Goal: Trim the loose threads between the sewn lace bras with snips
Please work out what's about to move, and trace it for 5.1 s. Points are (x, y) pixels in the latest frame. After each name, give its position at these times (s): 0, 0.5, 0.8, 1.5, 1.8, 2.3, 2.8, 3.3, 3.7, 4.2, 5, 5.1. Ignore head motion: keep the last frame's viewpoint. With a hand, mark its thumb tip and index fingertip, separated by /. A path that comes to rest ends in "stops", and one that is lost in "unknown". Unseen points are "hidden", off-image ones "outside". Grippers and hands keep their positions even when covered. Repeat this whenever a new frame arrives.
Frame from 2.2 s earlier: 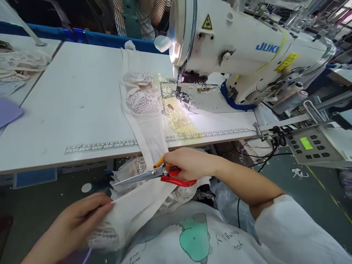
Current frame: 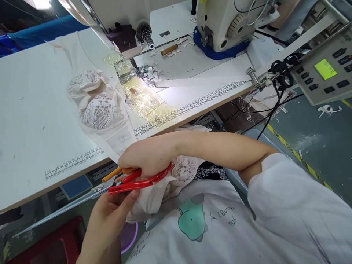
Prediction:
red and orange handled scissors: (109, 186) (158, 159) (176, 188) (160, 192) (162, 192) (159, 190) (160, 188) (161, 182) (165, 171) (213, 145) (219, 136) (204, 155)
cream lace bra: (159, 191) (140, 201) (135, 203) (129, 211) (130, 212) (128, 214) (126, 217) (126, 214) (141, 214) (162, 188) (156, 199) (155, 201)
left hand: (142, 186)/(140, 187) (132, 183)/(132, 185) (125, 188)/(128, 189) (124, 192)/(122, 202) (122, 192)/(122, 203) (121, 195)/(125, 196) (119, 197)/(123, 194) (120, 196)/(123, 195) (136, 192)/(129, 180) (146, 188)/(151, 179) unknown
right hand: (142, 175)/(139, 174) (153, 190)/(157, 176) (184, 192)/(188, 191) (161, 223)/(177, 197) (160, 216)/(174, 200) (162, 215)/(177, 196) (161, 219)/(175, 193) (164, 202)/(174, 189) (149, 201)/(151, 185) (192, 160)/(195, 156) (204, 146)/(208, 139) (192, 161)/(191, 155)

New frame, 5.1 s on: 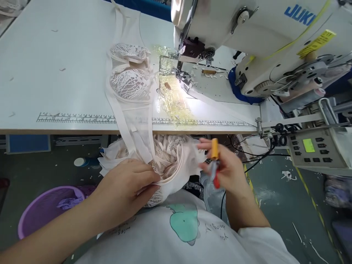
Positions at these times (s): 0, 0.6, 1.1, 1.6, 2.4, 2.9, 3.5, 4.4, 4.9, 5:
red and orange handled scissors: (215, 166) (186, 181) (194, 180) (199, 163) (199, 153) (189, 169) (187, 168) (208, 172) (172, 191) (170, 194)
cream lace bra: (157, 187) (151, 193) (157, 194) (173, 190) (164, 187) (156, 188) (154, 188) (153, 186) (140, 196) (138, 199)
right hand: (200, 167)/(204, 161) (185, 187)/(180, 185) (179, 195)/(189, 188) (176, 171)/(188, 164) (173, 161)/(188, 156) (186, 191)/(196, 175) (183, 192)/(195, 176) (184, 186)/(189, 175) (178, 186)/(176, 188) (177, 188)/(176, 191)

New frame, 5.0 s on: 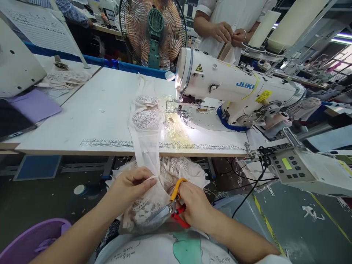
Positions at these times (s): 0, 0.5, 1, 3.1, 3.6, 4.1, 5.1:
red and orange handled scissors: (173, 207) (195, 236) (210, 171) (124, 193) (144, 159) (127, 170) (122, 155)
cream lace bra: (145, 213) (146, 226) (147, 207) hidden hidden hidden hidden
cream lace bra: (147, 114) (147, 114) (147, 114) (130, 178) (119, 202) (142, 198) (137, 192)
left hand: (157, 180)/(152, 187) (108, 215)/(101, 212) unknown
right hand: (180, 202)/(179, 205) (191, 231)/(190, 231) (201, 173)/(205, 174) (141, 203)/(137, 194) (156, 166)/(159, 162) (147, 174)/(148, 168) (139, 164)/(142, 158)

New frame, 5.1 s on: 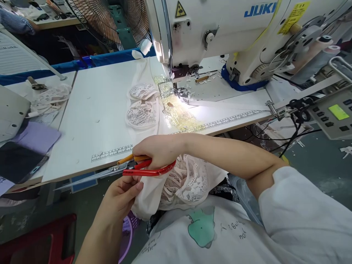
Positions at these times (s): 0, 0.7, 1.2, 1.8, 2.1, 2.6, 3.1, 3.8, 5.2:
red and orange handled scissors: (125, 167) (127, 158) (165, 193) (162, 197) (162, 196) (162, 193) (163, 193) (167, 178) (171, 174)
cream lace bra: (159, 189) (159, 193) (143, 202) (139, 205) (139, 205) (139, 205) (139, 210) (147, 202) (167, 212)
left hand: (146, 184)/(144, 181) (141, 179)/(141, 184) (132, 183)/(133, 191) (132, 184)/(129, 195) (131, 184)/(131, 194) (132, 182)/(130, 195) (132, 188)/(133, 196) (132, 191)/(136, 193) (159, 187)/(161, 190)
right hand: (148, 168)/(147, 163) (141, 171)/(148, 161) (172, 218)/(188, 203) (167, 224)/(181, 206) (173, 219)/(179, 205) (164, 217)/(176, 207) (165, 220)/(180, 202) (171, 202)/(178, 188) (159, 195)/(165, 179)

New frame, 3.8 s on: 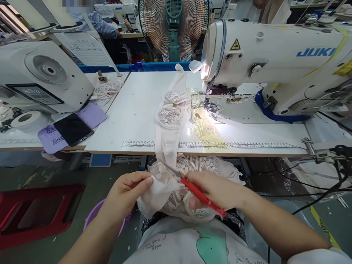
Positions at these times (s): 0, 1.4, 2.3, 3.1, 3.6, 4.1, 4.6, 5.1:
red and orange handled scissors: (184, 180) (193, 177) (252, 179) (225, 193) (243, 177) (235, 162) (226, 183) (227, 183)
cream lace bra: (163, 194) (182, 210) (203, 196) (187, 199) (207, 199) (208, 197) (197, 194) (196, 195)
left hand: (154, 179)/(156, 182) (179, 184)/(178, 188) (193, 187)/(191, 194) (165, 179)/(164, 178) (205, 177)/(207, 157) (216, 174)/(212, 182) (210, 170)/(200, 179) (211, 171)/(200, 177)
right hand: (184, 204)/(192, 193) (179, 192)/(186, 179) (231, 182)/(237, 175) (217, 202)/(218, 197) (220, 186)/(229, 180) (213, 169)/(225, 166) (225, 203)/(236, 190) (224, 205)/(237, 191)

